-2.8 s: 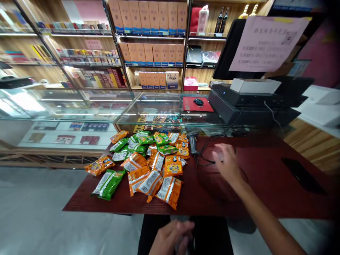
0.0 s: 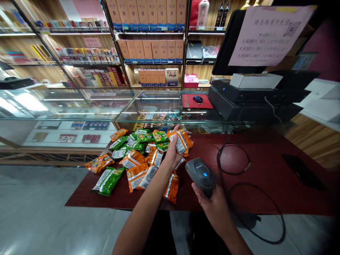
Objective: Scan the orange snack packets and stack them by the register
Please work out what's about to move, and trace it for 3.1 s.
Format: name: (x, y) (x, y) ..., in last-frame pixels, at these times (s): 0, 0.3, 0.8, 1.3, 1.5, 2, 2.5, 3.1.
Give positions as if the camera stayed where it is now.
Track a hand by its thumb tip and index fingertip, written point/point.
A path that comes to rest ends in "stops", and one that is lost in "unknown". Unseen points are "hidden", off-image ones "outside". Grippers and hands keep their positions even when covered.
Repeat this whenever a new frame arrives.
gray handheld barcode scanner: (201, 176) (202, 175) (201, 175) (202, 175) (201, 173) (204, 171) (209, 169) (208, 152)
left hand: (179, 133)/(177, 125) (178, 134)/(178, 126) (179, 134)/(179, 126) (185, 139)/(181, 128) (185, 138)/(182, 130) (183, 137)/(185, 132) (182, 136)/(186, 132) (184, 138)/(192, 144)
right hand: (193, 184)/(194, 185) (193, 183)/(196, 187) (192, 183)/(195, 186) (192, 183)/(195, 184) (192, 181)/(195, 179) (194, 179)/(197, 181) (196, 176)/(200, 176) (192, 153)/(199, 152)

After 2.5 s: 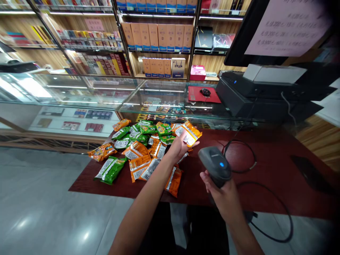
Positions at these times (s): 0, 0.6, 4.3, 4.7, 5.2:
gray handheld barcode scanner: (215, 166) (215, 148) (234, 207) (232, 202) (242, 180)
orange snack packet: (189, 134) (193, 135) (222, 144) stops
orange snack packet: hidden hidden (195, 140) (206, 155) (208, 177)
left hand: (188, 129)/(192, 126) (190, 132)/(197, 139) (187, 131)/(190, 129) (201, 152)/(198, 145) (215, 179)/(215, 166)
right hand: (201, 171)/(204, 172) (198, 148)/(205, 147) (225, 221)/(221, 219) (219, 214)/(216, 225) (221, 186)/(222, 177)

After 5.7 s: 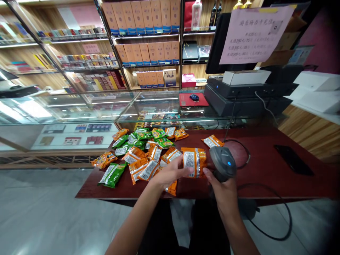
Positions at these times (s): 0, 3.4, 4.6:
gray handheld barcode scanner: (223, 163) (205, 185) (201, 187)
orange snack packet: (193, 162) (209, 147) (209, 147)
orange snack packet: (171, 186) (171, 186) (175, 176)
right hand: (204, 167)/(207, 164) (197, 196)/(203, 184) (194, 195)/(196, 191)

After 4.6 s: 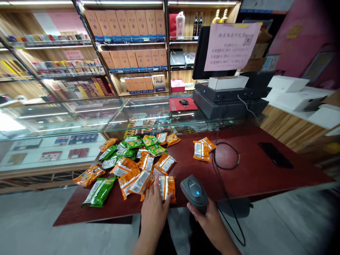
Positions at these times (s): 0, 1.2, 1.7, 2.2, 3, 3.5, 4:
gray handheld barcode scanner: (195, 193) (197, 168) (194, 173) stops
orange snack packet: (167, 188) (183, 146) (180, 148) stops
left hand: (167, 191)/(157, 174) (181, 144)/(186, 142) (180, 146)/(184, 143) (182, 147)/(184, 144) stops
right hand: (188, 203)/(191, 198) (191, 175)/(195, 177) (186, 179)/(189, 183) unknown

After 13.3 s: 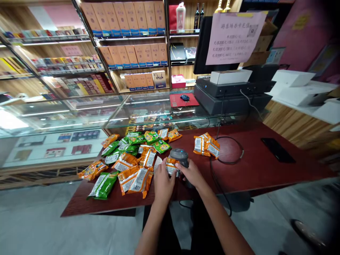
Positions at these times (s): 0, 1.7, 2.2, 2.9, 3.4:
gray handheld barcode scanner: (181, 159) (185, 163) (213, 168) (237, 176) (178, 189)
orange snack packet: (172, 166) hidden (210, 141) (235, 154) (230, 159)
right hand: (176, 164)/(178, 161) (181, 170)/(185, 165) (207, 173)/(209, 173) (229, 179)/(230, 182) (172, 200)/(174, 197)

